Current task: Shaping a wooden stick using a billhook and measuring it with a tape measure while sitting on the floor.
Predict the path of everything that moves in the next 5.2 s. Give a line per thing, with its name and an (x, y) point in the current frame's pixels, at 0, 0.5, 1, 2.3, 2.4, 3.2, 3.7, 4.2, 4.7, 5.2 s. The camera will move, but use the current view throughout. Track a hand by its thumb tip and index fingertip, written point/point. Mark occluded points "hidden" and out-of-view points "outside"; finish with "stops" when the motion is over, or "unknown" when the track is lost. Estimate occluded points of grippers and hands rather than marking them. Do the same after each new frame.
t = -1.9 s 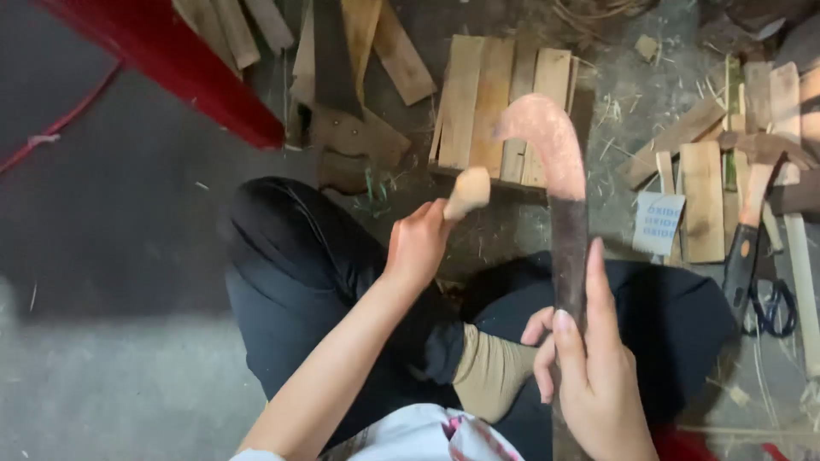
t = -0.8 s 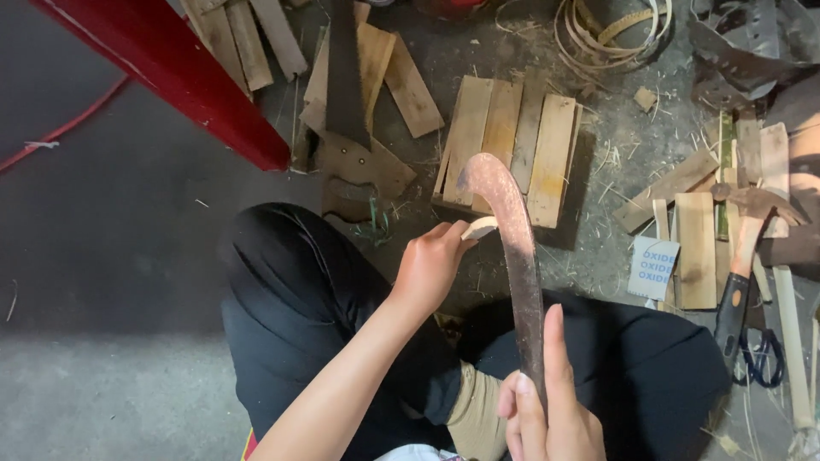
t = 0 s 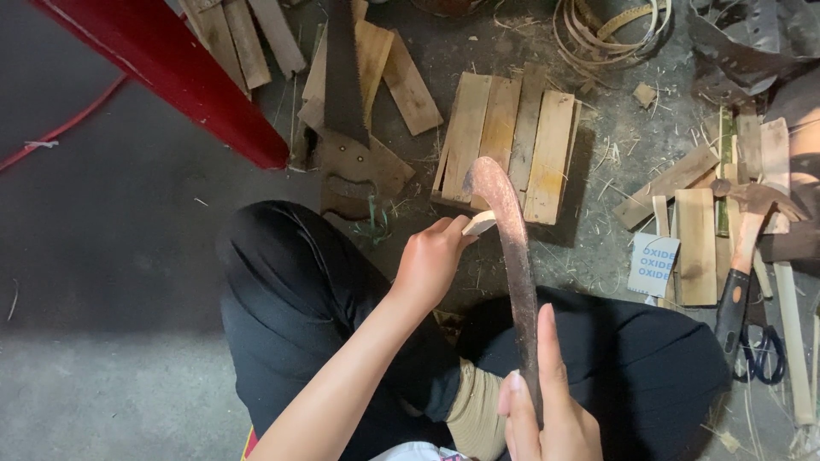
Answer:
left hand: (470, 235)/(462, 234) (471, 235)/(461, 234) (471, 235)/(460, 234) (471, 236)/(458, 242) (472, 239)/(461, 243) stops
right hand: (522, 384)/(548, 311) (517, 386)/(539, 311) (518, 385)/(540, 310) (510, 380)/(532, 309) (512, 387)/(523, 321) (518, 390)/(527, 330) stops

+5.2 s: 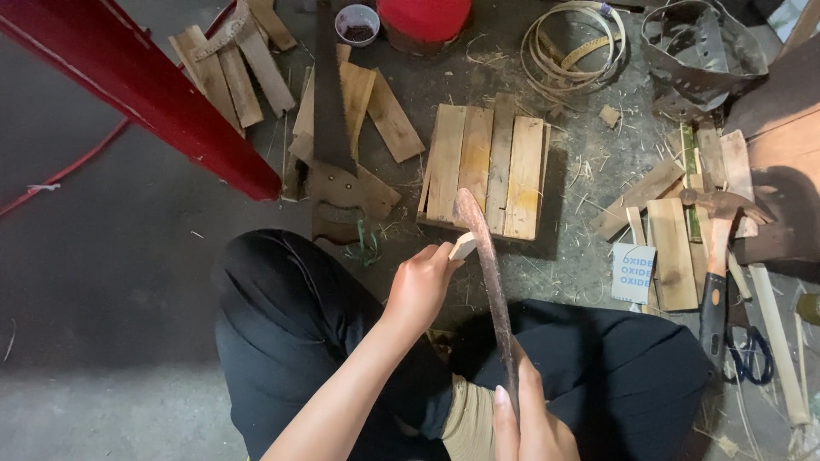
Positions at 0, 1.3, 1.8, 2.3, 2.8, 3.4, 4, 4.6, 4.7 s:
left hand: (456, 261)/(444, 265) (456, 262)/(445, 268) (455, 264)/(449, 264) (459, 266)/(450, 269) (454, 263)/(445, 271) (451, 266)/(447, 259) (456, 263)/(448, 263) (462, 251)/(454, 241) (442, 268)/(439, 241)
right hand: (506, 393)/(509, 339) (502, 395)/(500, 340) (499, 394)/(491, 349) (506, 396)/(490, 355) (506, 394)/(494, 349) (497, 397)/(485, 357) (502, 400)/(494, 358) (504, 389)/(487, 351) (498, 378)/(483, 341)

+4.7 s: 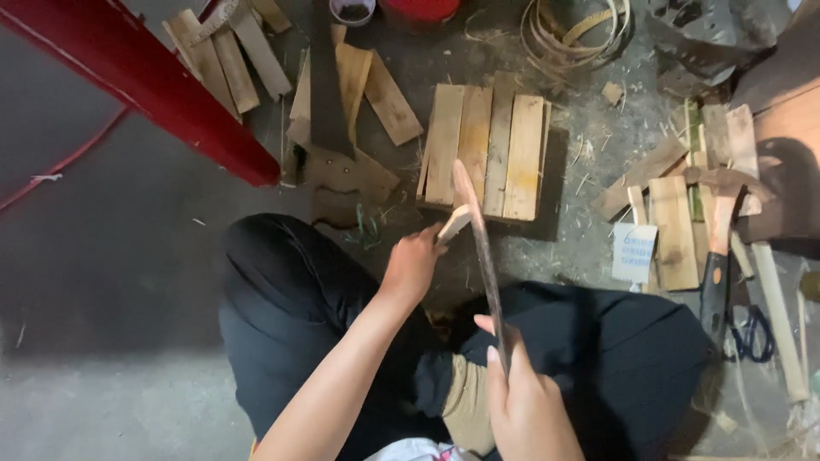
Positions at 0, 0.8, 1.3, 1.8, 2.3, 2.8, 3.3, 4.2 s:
billhook with curved blade: (488, 271) (491, 268) (487, 270) (487, 267) (480, 267) (727, 216) (663, 208) (629, 188)
pale wooden stick: (451, 227) (453, 228) (452, 227) (453, 226) (452, 228) (625, 130) (599, 143) (563, 168)
left hand: (442, 251)/(439, 224) (440, 255)/(425, 220) (439, 254)/(424, 218) (438, 255)/(424, 222) (443, 243)/(438, 245) (445, 244)/(432, 208) (446, 247)/(440, 218) (531, 201)/(531, 179)
right hand: (494, 355)/(480, 320) (497, 356)/(481, 318) (492, 355)/(478, 319) (491, 345)/(476, 316) (490, 362)/(498, 314) (665, 321)/(664, 332) (627, 284)/(632, 276) (608, 276)/(624, 261)

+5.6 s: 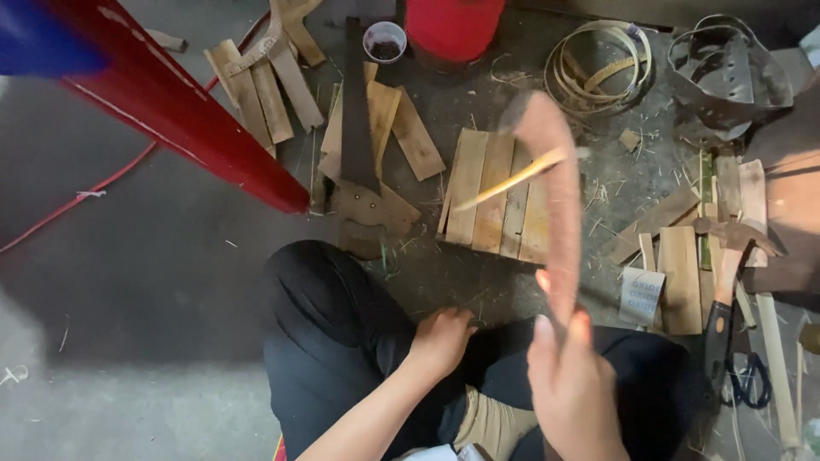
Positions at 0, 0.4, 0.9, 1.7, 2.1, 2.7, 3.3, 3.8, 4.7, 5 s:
billhook with curved blade: (564, 243) (524, 240) (509, 249) (507, 258) (512, 256) (508, 254) (514, 260) (510, 253) stops
pale wooden stick: (512, 181) (492, 195) (481, 200) (478, 207) (482, 201) (483, 195) (477, 206) (474, 205) (479, 212) (481, 211)
left hand: (470, 331)/(465, 324) (465, 292)/(463, 280) (452, 233)/(454, 241) (559, 77)/(581, 45) (479, 220)/(479, 198) (481, 209)/(471, 218) (453, 239)/(446, 221) (455, 232)/(452, 232) (589, 37)/outside (618, 3)/outside
right hand: (540, 329)/(554, 335) (517, 320)/(537, 297) (508, 328)/(511, 299) (507, 330)/(515, 313) (509, 326)/(510, 295) (508, 330)/(505, 290) (515, 334)/(509, 297) (510, 333)/(514, 294) (508, 340)/(523, 322) (508, 341)/(526, 320)

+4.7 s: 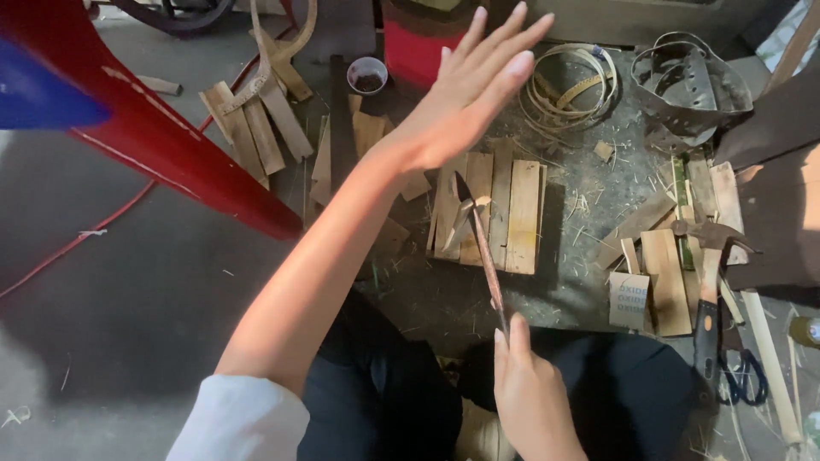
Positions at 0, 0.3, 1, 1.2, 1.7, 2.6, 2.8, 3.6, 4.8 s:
billhook with curved blade: (487, 262) (488, 261) (485, 268) (486, 268) (481, 271) (476, 281) (475, 281) (473, 296) (469, 264)
pale wooden stick: (459, 224) (461, 223) (462, 228) (463, 228) (463, 226) (463, 226) (460, 224) (463, 254) (475, 204)
left hand: (523, 65)/(547, 16) (542, 36)/outside (526, 54)/(548, 13) (534, 60)/(558, 18) (540, 81)/(562, 44) (518, 140)/(537, 112) (517, 134)/(539, 107) (506, 127)/(530, 94) (488, 126)/(509, 92)
right hand: (494, 344)/(508, 326) (495, 345)/(511, 324) (493, 347)/(509, 329) (495, 347)/(511, 329) (489, 346)/(502, 326) (483, 344)/(494, 326) (481, 343)/(494, 326) (481, 351)/(490, 335) (476, 322)/(484, 309)

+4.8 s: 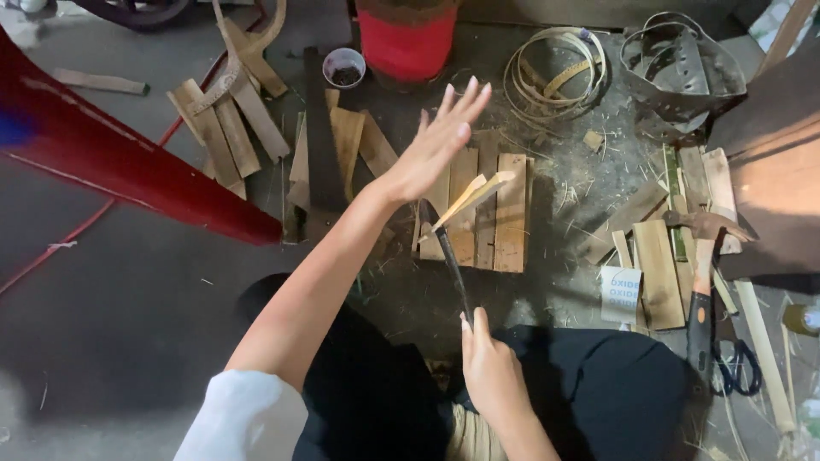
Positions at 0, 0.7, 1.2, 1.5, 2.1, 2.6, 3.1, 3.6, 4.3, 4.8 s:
billhook with curved blade: (454, 269) (448, 279) (496, 215) (461, 182) (449, 179) (468, 290) (463, 349) (525, 343) (507, 309) (497, 327)
pale wooden stick: (459, 205) (443, 233) (529, 129) (470, 98) (456, 76) (496, 200) (469, 273) (382, 234) (385, 293) (387, 298)
thin split wooden strip: hidden hidden hidden hidden hidden hidden (503, 255) (485, 305) stops
left hand: (464, 128)/(488, 88) (482, 177)/(494, 142) (400, 237)/(391, 209) (397, 242)/(393, 224) (412, 244)/(403, 230) (431, 275)/(418, 241) (468, 282)/(452, 297) (402, 244)/(410, 237) (392, 282)/(405, 271) (399, 287)/(411, 282)
right hand: (462, 330)/(471, 315) (457, 332)/(466, 311) (492, 256)/(503, 243) (459, 217)/(468, 202) (448, 208)/(461, 196) (474, 340)/(486, 322) (469, 389)/(466, 387) (521, 383)/(507, 389) (508, 322)/(487, 327) (439, 392)/(427, 382)

